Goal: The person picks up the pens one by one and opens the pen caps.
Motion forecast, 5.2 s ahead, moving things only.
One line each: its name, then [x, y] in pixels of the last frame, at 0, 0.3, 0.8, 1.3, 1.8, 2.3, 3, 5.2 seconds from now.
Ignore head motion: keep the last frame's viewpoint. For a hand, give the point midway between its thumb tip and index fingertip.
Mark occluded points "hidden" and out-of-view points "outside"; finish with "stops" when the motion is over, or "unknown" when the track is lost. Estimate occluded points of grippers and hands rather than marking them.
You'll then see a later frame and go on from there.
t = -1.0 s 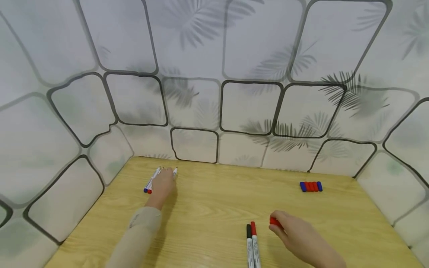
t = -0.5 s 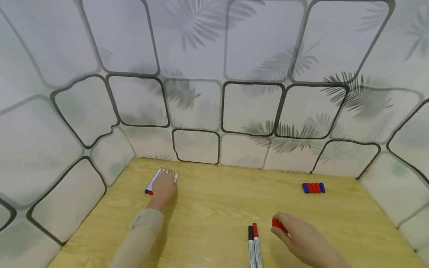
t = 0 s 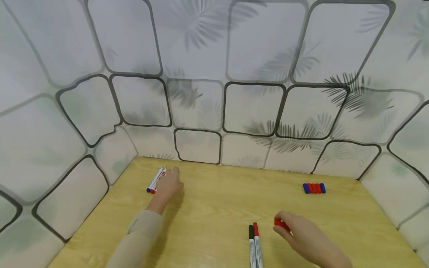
red marker cap: [279, 223] [279, 216] [296, 202] [317, 201] [335, 192] [333, 186] [326, 184] [326, 187]
left hand: [179, 178] [184, 175] [189, 181] [192, 184] [197, 187] stops
right hand: [271, 226] [272, 218] [290, 204] [313, 204] [333, 195] [334, 191] [328, 189] [289, 195]

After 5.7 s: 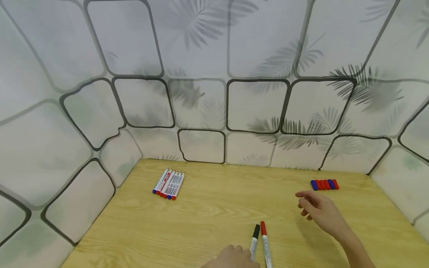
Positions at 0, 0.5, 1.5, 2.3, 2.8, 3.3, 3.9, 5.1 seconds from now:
white marker with black tip: hidden hidden [245, 205] [228, 211] [217, 216] [214, 218] [222, 209] [236, 233]
black marker cap: hidden hidden [265, 202] [258, 224] [258, 229] [254, 228] [257, 227] [257, 237]
right hand: [296, 196] [294, 199] [270, 202] [255, 224] [251, 231] [251, 229] [252, 233] [262, 237]

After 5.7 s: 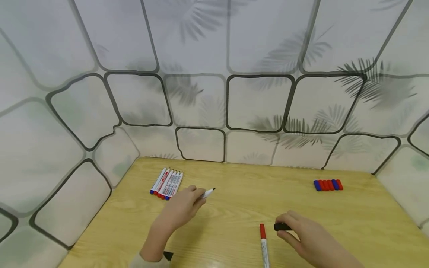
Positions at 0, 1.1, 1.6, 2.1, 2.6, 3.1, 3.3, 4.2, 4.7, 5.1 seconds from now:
white marker with black tip: [206, 194] [183, 169] [188, 174] [186, 176] [185, 176] [185, 176] [186, 178] [187, 179] [184, 187] [184, 187]
black marker cap: [282, 226] [288, 228] [287, 231] [288, 231] [289, 231] [291, 231] [293, 230] [344, 204] [357, 188] [353, 188]
left hand: [206, 198] [187, 173] [187, 185] [187, 186] [186, 186] [186, 186] [187, 186] [190, 186] [198, 201] [200, 207]
right hand: [273, 231] [280, 230] [279, 233] [280, 233] [280, 233] [281, 233] [283, 231] [333, 200] [353, 189] [353, 193]

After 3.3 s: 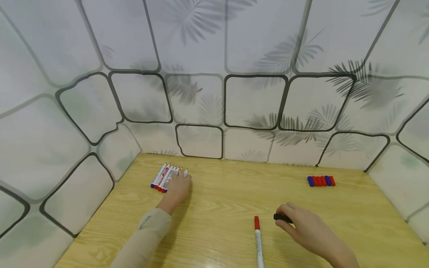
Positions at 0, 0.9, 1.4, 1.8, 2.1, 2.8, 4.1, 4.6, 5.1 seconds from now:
white marker with black tip: [186, 173] [186, 174] [184, 182] stops
black marker cap: [281, 217] [331, 195] [346, 182] [343, 183] [338, 178] stops
white marker with red end: [259, 246] [259, 246] [259, 246] [259, 246] [259, 246] [259, 246] [259, 246] [256, 243] [254, 239]
red marker cap: [257, 223] [257, 223] [257, 223] [257, 223] [257, 223] [257, 223] [257, 223] [259, 227] [261, 231]
left hand: [186, 181] [189, 181] [196, 194] [198, 199] [199, 200] [203, 201] [251, 242] unknown
right hand: [274, 221] [324, 194] [344, 185] [345, 189] [340, 182] [343, 180] [297, 184] [283, 194] [269, 217]

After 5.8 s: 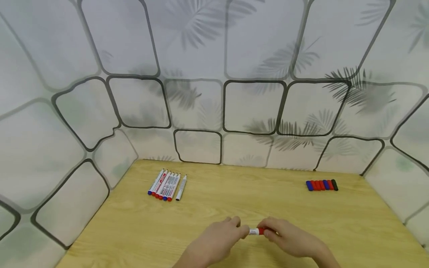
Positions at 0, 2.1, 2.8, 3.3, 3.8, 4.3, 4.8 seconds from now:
white marker with red end: [252, 232] [176, 196] [183, 174] [183, 170] [189, 177] [188, 179] [186, 180]
red marker cap: [263, 231] [302, 194] [293, 202] stops
left hand: [239, 239] [180, 202] [184, 177] [184, 173] [188, 183] [184, 182] [182, 182]
right hand: [258, 230] [292, 199] [288, 206] stops

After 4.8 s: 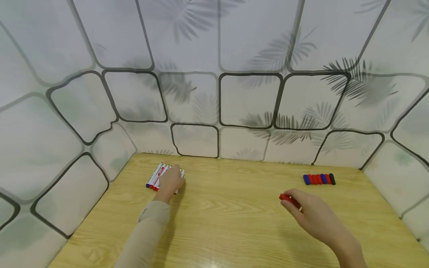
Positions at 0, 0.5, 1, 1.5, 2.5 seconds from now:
red marker cap: [286, 197] [284, 196] [294, 190] [322, 187] hidden
left hand: [180, 176] [183, 175] [190, 174] [196, 180] unknown
right hand: [280, 200] [279, 199] [291, 191] [319, 189] unknown

